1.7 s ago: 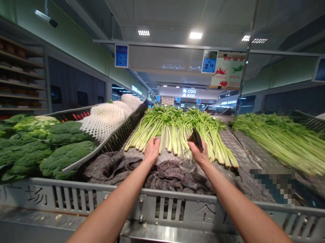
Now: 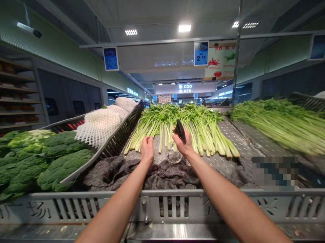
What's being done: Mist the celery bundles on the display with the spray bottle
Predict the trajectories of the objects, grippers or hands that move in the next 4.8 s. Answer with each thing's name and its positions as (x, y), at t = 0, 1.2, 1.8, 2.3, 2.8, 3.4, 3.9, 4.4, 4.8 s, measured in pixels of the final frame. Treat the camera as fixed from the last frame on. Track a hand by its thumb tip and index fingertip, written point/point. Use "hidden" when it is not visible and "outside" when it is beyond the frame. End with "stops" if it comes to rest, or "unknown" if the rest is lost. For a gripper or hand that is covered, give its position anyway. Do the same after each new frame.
clear spray bottle with black trigger head: (177, 145) (189, 144) (191, 146) (193, 146) (198, 147) (212, 150) (211, 148) (211, 150) (212, 152)
left hand: (150, 137)/(151, 137) (173, 135)/(172, 133) (192, 156)/(185, 145) (194, 162)/(186, 146) (196, 162)/(188, 147) (195, 159)/(188, 148) (194, 157)/(188, 148) (192, 155)/(186, 147) (189, 152)/(183, 145)
right hand: (174, 135)/(173, 130) (187, 134)/(187, 130) (190, 136)/(189, 132) (193, 137)/(192, 133) (198, 135)/(199, 132) (209, 139)/(209, 135) (210, 139)/(210, 134) stops

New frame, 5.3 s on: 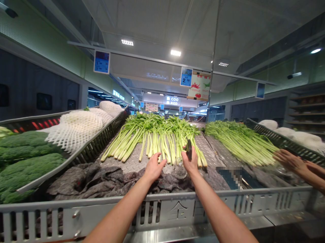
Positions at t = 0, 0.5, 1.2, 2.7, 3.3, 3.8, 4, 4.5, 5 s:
clear spray bottle with black trigger head: (184, 159) (182, 161) (182, 162) (177, 164) (152, 154) (133, 160) (131, 172) (163, 144) (163, 154)
left hand: (165, 160)/(161, 154) (164, 159)/(161, 154) (163, 159)/(160, 154) (162, 158)/(159, 153) (128, 149)/(126, 145) (114, 145)/(114, 141) (112, 144)/(112, 140) (128, 137)/(126, 134) (147, 141)/(145, 137)
right hand: (183, 151)/(184, 147) (181, 153)/(182, 148) (180, 153)/(181, 148) (175, 153)/(174, 149) (151, 142)/(151, 140) (132, 146)/(132, 143) (129, 153)/(129, 152) (162, 135)/(162, 133) (161, 143)/(162, 140)

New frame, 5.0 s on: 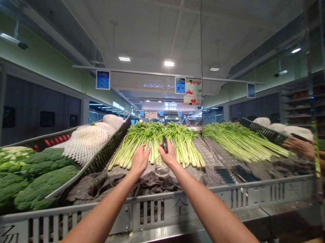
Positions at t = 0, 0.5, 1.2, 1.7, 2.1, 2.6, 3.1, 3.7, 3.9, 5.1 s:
clear spray bottle with black trigger head: (163, 158) (181, 160) (197, 162) (198, 164) (193, 162) (179, 162) (175, 165) (163, 170) (159, 164) (147, 162)
left hand: (148, 148)/(146, 145) (156, 151)/(154, 147) (141, 140)/(138, 136) (153, 156)/(151, 149) (146, 160)/(143, 154) (142, 161)/(138, 159) (141, 162)/(138, 160) (140, 162)/(137, 159) (136, 159)/(132, 156) (119, 161)/(118, 160)
right hand: (161, 148)/(161, 146) (178, 150)/(179, 149) (195, 151)/(196, 149) (197, 153)/(198, 151) (192, 153)/(193, 149) (177, 152)/(177, 151) (175, 155)/(175, 153) (160, 157)/(160, 157) (156, 154)/(156, 150) (146, 155)/(148, 148)

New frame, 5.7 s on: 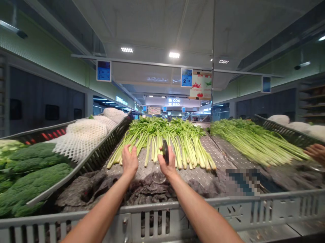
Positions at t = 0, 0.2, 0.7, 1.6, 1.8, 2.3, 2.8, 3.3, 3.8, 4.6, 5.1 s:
clear spray bottle with black trigger head: (162, 162) (158, 166) (166, 161) (179, 160) (183, 159) (189, 157) (193, 159) (193, 160) (193, 157) (190, 159) (189, 160)
left hand: (133, 148)/(131, 145) (135, 150)/(134, 147) (136, 152)/(134, 149) (143, 154)/(141, 149) (147, 157)/(144, 150) stops
right hand: (160, 154)/(161, 147) (158, 155)/(158, 151) (165, 150)/(164, 147) (177, 152)/(177, 147) (183, 149)/(184, 146) (186, 149)/(187, 145) (191, 148)/(193, 147) (192, 149)/(194, 150) (193, 148)/(196, 144) (189, 150)/(189, 150) (187, 151)/(187, 147)

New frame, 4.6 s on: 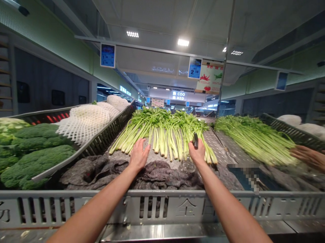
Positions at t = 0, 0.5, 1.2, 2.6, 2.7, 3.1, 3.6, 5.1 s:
right hand: (191, 143)/(191, 143) (189, 143)/(190, 139) (192, 142)/(194, 137) (191, 142)/(193, 139) (190, 143)/(191, 141) (195, 143)/(198, 139) (192, 143)/(194, 140) (187, 143)/(188, 140)

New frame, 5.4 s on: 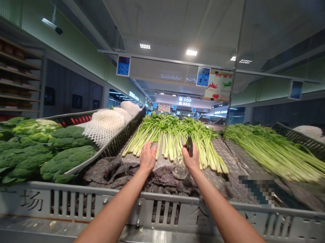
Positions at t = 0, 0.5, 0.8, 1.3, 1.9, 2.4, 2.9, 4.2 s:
clear spray bottle with black trigger head: (185, 159) (167, 156) (166, 159) (172, 154) (181, 155) (186, 156) (196, 157) (206, 162)
left hand: (154, 145)/(153, 142) (147, 143)/(146, 139) (145, 142)/(144, 138) (148, 144)/(147, 140) (155, 146)/(153, 141) (157, 148)/(155, 144) (158, 148)/(157, 145) (175, 148)/(173, 142)
right hand: (185, 148)/(185, 144) (167, 145)/(167, 143) (165, 149)/(165, 144) (172, 144)/(172, 140) (180, 147)/(180, 142) (185, 146)/(185, 144) (195, 148)/(195, 144) (206, 151)/(206, 149)

